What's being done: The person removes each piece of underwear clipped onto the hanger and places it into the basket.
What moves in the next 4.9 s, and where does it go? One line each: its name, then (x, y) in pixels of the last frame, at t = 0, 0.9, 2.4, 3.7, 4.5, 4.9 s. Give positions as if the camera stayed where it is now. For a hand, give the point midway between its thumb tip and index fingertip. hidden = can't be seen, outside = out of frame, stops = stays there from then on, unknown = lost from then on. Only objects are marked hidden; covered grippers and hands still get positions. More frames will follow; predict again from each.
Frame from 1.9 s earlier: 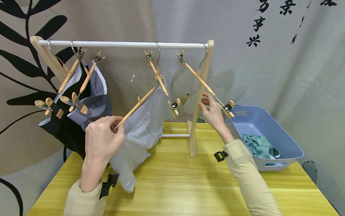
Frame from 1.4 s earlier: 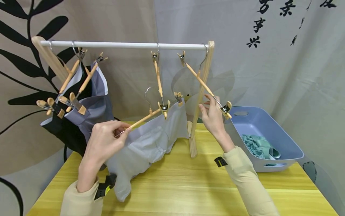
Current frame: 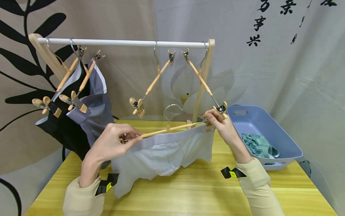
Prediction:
light grey underwear: (162, 155) (163, 155) (147, 176) (150, 175) (149, 175) (155, 181)
wooden clip hanger: (168, 130) (169, 129) (180, 133) (187, 131) stops
left hand: (138, 139) (139, 138) (151, 139) (146, 136) stops
right hand: (202, 116) (205, 115) (181, 133) (189, 132) stops

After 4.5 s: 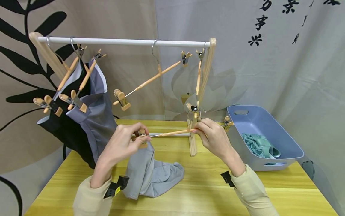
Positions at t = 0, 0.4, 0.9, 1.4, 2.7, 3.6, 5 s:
light grey underwear: (149, 175) (155, 181) (155, 181) (155, 181) (155, 181) (149, 189) (166, 168)
wooden clip hanger: (188, 131) (188, 131) (189, 131) (187, 132) (180, 135) (173, 132) (169, 131)
left hand: (146, 137) (146, 136) (147, 136) (155, 130) (171, 136) (163, 134) (160, 133)
right hand: (190, 131) (190, 131) (190, 131) (188, 133) (182, 133) (142, 183) (170, 162)

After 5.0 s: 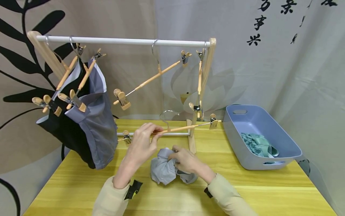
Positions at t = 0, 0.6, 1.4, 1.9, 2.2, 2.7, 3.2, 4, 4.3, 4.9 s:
light grey underwear: (166, 167) (210, 134) (269, 120) (262, 137) (263, 146) stops
wooden clip hanger: (169, 130) (167, 130) (166, 131) (166, 131) (165, 131) (160, 130) (152, 126) (140, 110) (135, 101) (129, 86)
left hand: (159, 133) (158, 132) (157, 133) (156, 133) (156, 133) (151, 132) (144, 128) (131, 115) (125, 110) (121, 91)
right hand: (169, 162) (214, 129) (275, 118) (268, 127) (262, 126) (232, 113) (202, 101) (195, 99) stops

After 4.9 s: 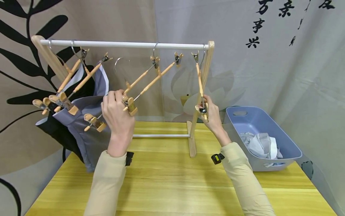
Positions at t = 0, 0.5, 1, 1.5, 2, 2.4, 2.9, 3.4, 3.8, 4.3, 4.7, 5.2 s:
wooden clip hanger: (129, 88) (135, 75) (143, 72) (147, 76) stops
dark blue-grey underwear: (89, 124) (89, 124) (89, 124) (89, 124) (89, 124) (89, 124) (89, 124) (106, 124) (102, 125) (103, 123) (104, 123) (104, 117)
wooden clip hanger: (88, 77) (88, 77) (88, 77) (88, 77) (88, 77) (88, 77) (88, 77) (90, 73) (90, 75) (91, 73) (92, 73) (89, 67)
left hand: (122, 93) (125, 79) (133, 81) (139, 83) (141, 82) (137, 81) (115, 74) (75, 70) (72, 83) (79, 89) (77, 89) (77, 84)

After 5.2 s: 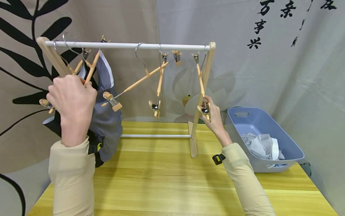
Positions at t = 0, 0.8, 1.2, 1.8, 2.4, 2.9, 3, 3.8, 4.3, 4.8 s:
dark blue-grey underwear: (107, 117) (114, 122) (115, 124) (118, 131) (129, 145) (139, 152) (140, 153) (143, 162) (149, 163) (153, 162)
wooden clip hanger: (92, 68) (97, 76) (100, 81) (109, 89) (125, 104) (137, 115) (139, 117) (156, 132) (158, 132) (160, 132)
left hand: (81, 85) (88, 92) (90, 95) (96, 105) (112, 118) (123, 128) (125, 130) (136, 141) (138, 140) (139, 140)
right hand: (197, 103) (198, 102) (198, 103) (197, 102) (198, 103) (194, 114) (193, 118) (185, 116) (189, 120) (191, 118)

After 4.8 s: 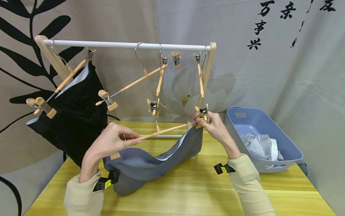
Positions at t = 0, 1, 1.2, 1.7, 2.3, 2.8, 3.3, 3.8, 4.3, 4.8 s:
dark blue-grey underwear: (152, 164) (152, 164) (152, 164) (152, 164) (152, 165) (152, 165) (139, 173) (141, 173) (142, 172) (143, 170)
wooden clip hanger: (159, 133) (158, 133) (158, 133) (159, 132) (158, 133) (158, 133) (160, 133) (165, 133) (169, 134) (173, 133)
right hand: (191, 119) (191, 120) (191, 120) (192, 120) (192, 121) (192, 120) (191, 118) (170, 127) (168, 135) (173, 134)

